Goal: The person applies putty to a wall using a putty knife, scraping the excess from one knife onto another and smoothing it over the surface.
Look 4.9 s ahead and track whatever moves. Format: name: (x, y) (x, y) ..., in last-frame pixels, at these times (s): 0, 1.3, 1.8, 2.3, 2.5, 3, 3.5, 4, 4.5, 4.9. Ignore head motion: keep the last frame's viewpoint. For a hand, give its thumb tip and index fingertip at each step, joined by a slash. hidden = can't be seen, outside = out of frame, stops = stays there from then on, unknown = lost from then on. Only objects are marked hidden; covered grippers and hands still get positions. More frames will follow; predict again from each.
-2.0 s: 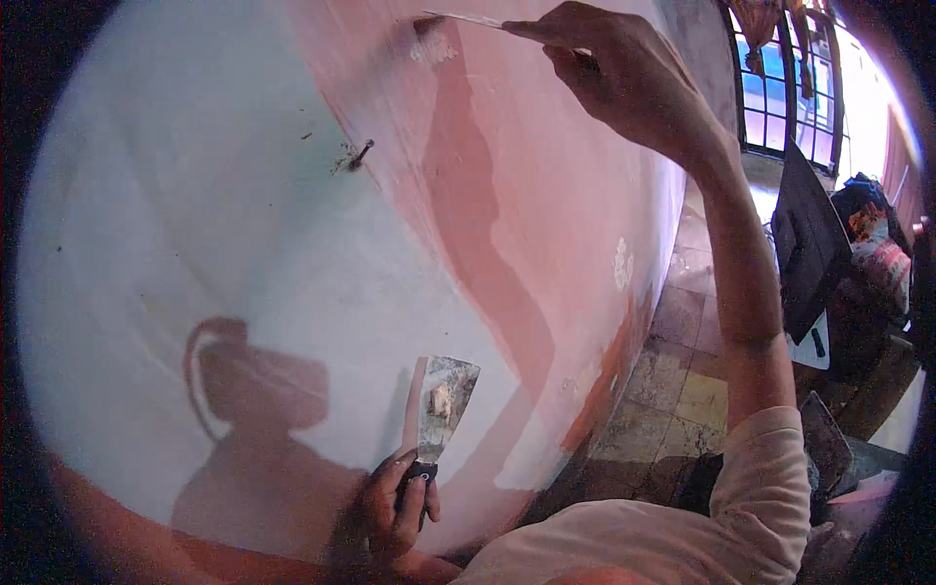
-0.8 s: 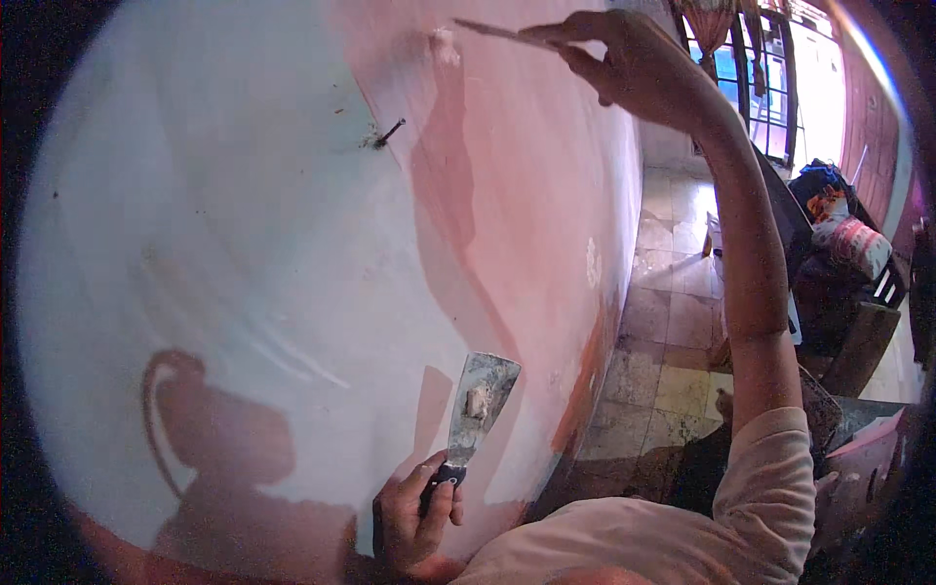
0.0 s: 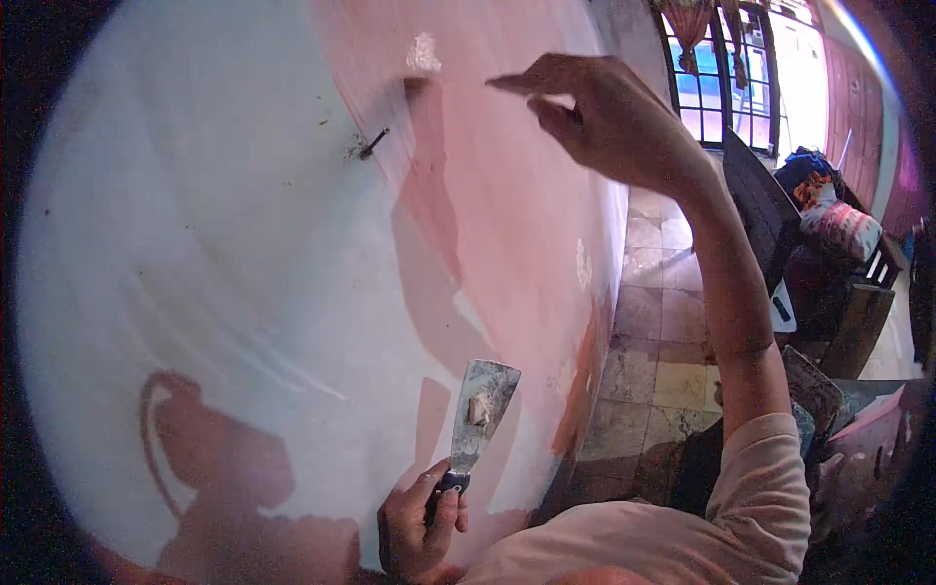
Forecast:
putty knife with black handle and white ring mark: (462, 459) (535, 363) (552, 363) (552, 363) (558, 372) (556, 385) (554, 380) (545, 382) stops
putty knife with worn dark brown handle: (526, 89) (611, 328) (630, 346) (689, 337) (665, 346) (656, 355) (639, 362) (637, 366) (637, 361) (649, 387)
left hand: (452, 486)/(461, 464) (528, 383)/(528, 357) (542, 380)/(544, 356) (545, 381)/(544, 358) (551, 389)/(550, 367) (547, 404)/(547, 378) (547, 397)/(551, 377) (536, 397)/(540, 374) (539, 406)/(544, 384) (536, 398)/(541, 381)
right hand: (542, 92)/(507, 77) (627, 339)/(613, 314) (654, 367)/(633, 340) (693, 342)/(686, 315) (675, 348)/(668, 315) (663, 361)/(654, 327) (649, 368)/(638, 338) (648, 359)/(632, 333) (653, 364)/(637, 336) (654, 383)/(640, 357)

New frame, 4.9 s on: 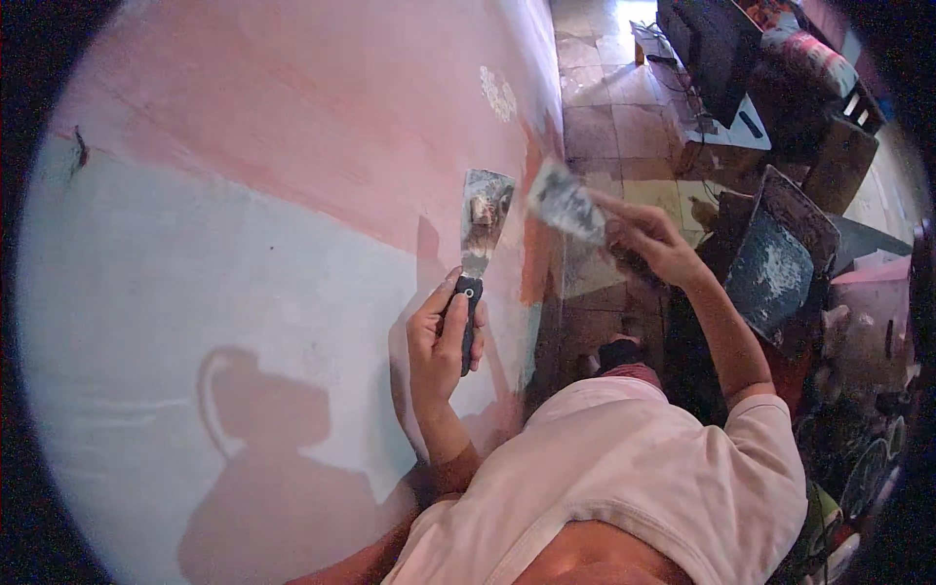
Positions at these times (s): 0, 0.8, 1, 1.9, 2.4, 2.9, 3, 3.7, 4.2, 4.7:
putty knife with black handle and white ring mark: (472, 269) (461, 343) (465, 345) (460, 346) (460, 348) stops
putty knife with worn dark brown handle: (605, 237) outside outside outside outside outside outside outside outside outside
left hand: (463, 290)/(467, 263) (455, 378)/(449, 346) (462, 380)/(457, 349) (452, 383)/(453, 355) stops
right hand: (611, 232)/(585, 200) outside outside outside outside outside outside outside outside outside

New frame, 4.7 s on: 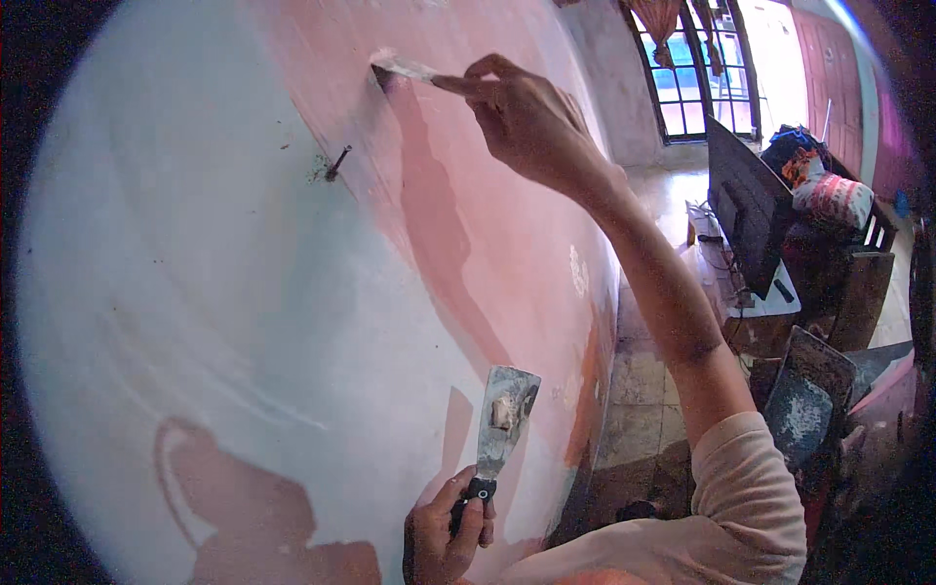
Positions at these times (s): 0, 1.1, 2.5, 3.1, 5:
putty knife with black handle and white ring mark: (487, 468) (550, 394) (578, 390) (568, 388) (561, 443)
putty knife with worn dark brown handle: (442, 80) (630, 345) (682, 371) (667, 376) (661, 355)
left hand: (473, 492)/(483, 466) (543, 418)/(536, 384) (573, 409)/(570, 379) (562, 412)/(560, 378) (544, 474)/(545, 450)
right hand: (482, 97)/(447, 81) (643, 362)/(629, 335) (691, 366)/(675, 344) (681, 383)/(666, 362) (661, 344)/(641, 319)

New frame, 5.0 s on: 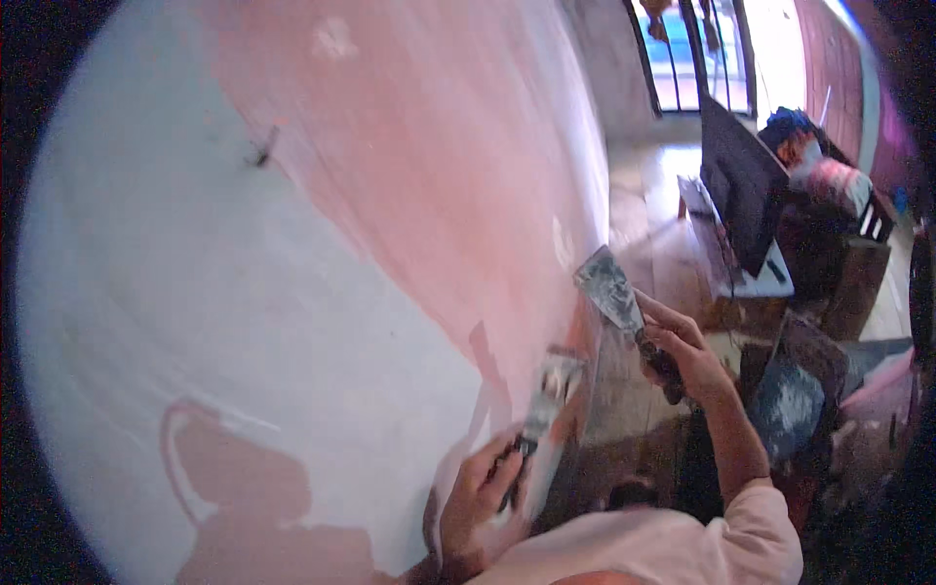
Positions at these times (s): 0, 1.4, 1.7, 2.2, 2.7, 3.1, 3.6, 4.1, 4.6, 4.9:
putty knife with black handle and white ring mark: (532, 427) (480, 452) stops
putty knife with worn dark brown handle: (641, 333) (389, 66) (356, 77) (361, 59) (386, 48) (364, 73) (370, 74) (367, 55) (404, 20) (362, 47)
left hand: (514, 461)/(515, 435) (470, 481)/(481, 488) (469, 481)/(477, 493) (468, 480)/(480, 465) (470, 484)/(474, 449) stops
right hand: (640, 322)/(619, 292) (412, 92)/(392, 41) (408, 126)/(361, 73) (400, 96)/(360, 46) (429, 106)/(382, 53) (420, 97)/(366, 60) (413, 103)/(366, 68) (404, 94)/(365, 54) (440, 34)/(399, 12) (399, 77)/(377, 63)

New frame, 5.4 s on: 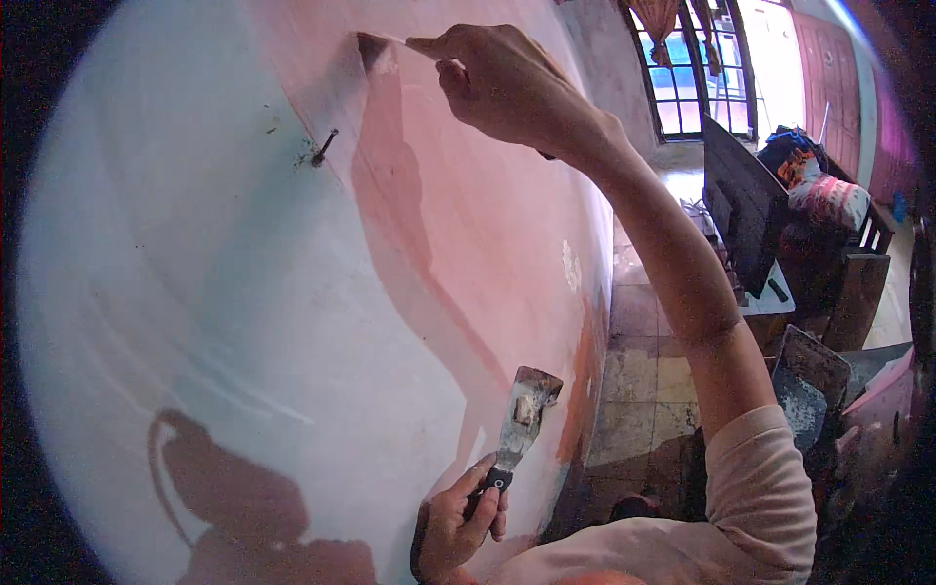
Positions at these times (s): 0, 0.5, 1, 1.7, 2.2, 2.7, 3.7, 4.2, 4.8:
putty knife with black handle and white ring mark: (506, 459) (505, 456) (502, 458) (536, 407) (557, 406) (560, 403) (547, 414) (543, 414) (533, 415)
putty knife with worn dark brown handle: (420, 45) (468, 60) (478, 69) (618, 366) (636, 376) (660, 370) (656, 370) (648, 374) (625, 388)
left hand: (495, 485)/(495, 454) (494, 485)/(498, 452) (491, 485)/(491, 452) (530, 430)/(525, 400) (543, 423)/(550, 396) (540, 419)/(550, 395) (540, 436)/(534, 404) (535, 437)/(533, 404) (527, 437)/(526, 405)
right hand: (457, 65)/(424, 46) (473, 59)/(447, 48) (484, 89)/(445, 61) (634, 379)/(608, 366) (654, 394)/(626, 378) (670, 379)/(654, 361) (664, 370)/(655, 332) (652, 373)/(639, 336) (639, 397)/(623, 360)

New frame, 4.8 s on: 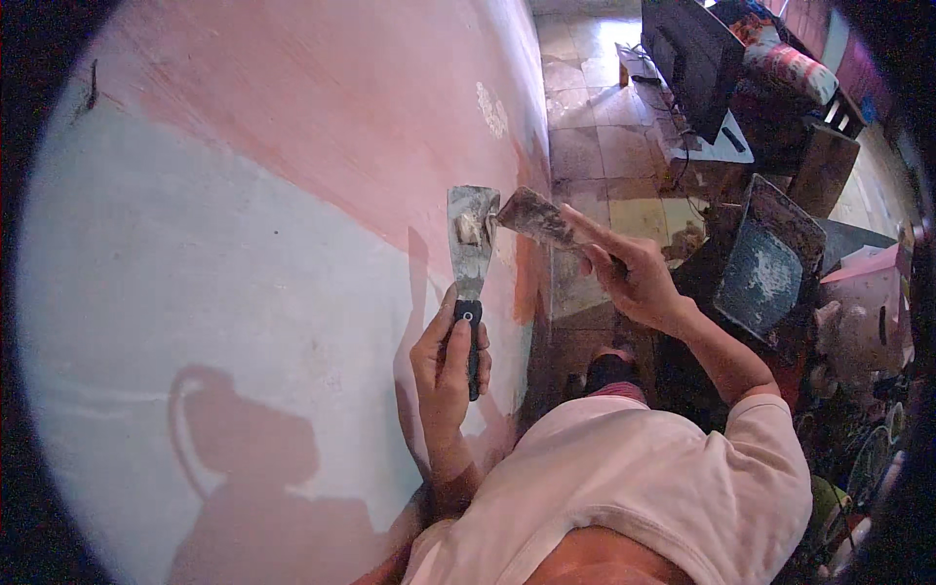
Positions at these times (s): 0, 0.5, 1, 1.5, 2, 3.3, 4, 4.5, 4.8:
putty knife with black handle and white ring mark: (468, 290) (463, 296) (430, 326) (430, 322) (431, 321) (431, 321) (438, 319) (457, 323) (455, 326)
putty knife with worn dark brown handle: (576, 240) (573, 257) outside outside outside outside outside outside outside
left hand: (466, 318)/(457, 278) (455, 318)/(452, 285) (423, 363)/(415, 325) (424, 358)/(422, 320) (424, 356)/(421, 318) (426, 354)/(424, 318) (430, 354)/(427, 318) (449, 356)/(446, 319) (447, 357)/(443, 321)
right hand: (595, 249)/(568, 205) (583, 250)/(557, 200) outside outside outside outside outside unknown

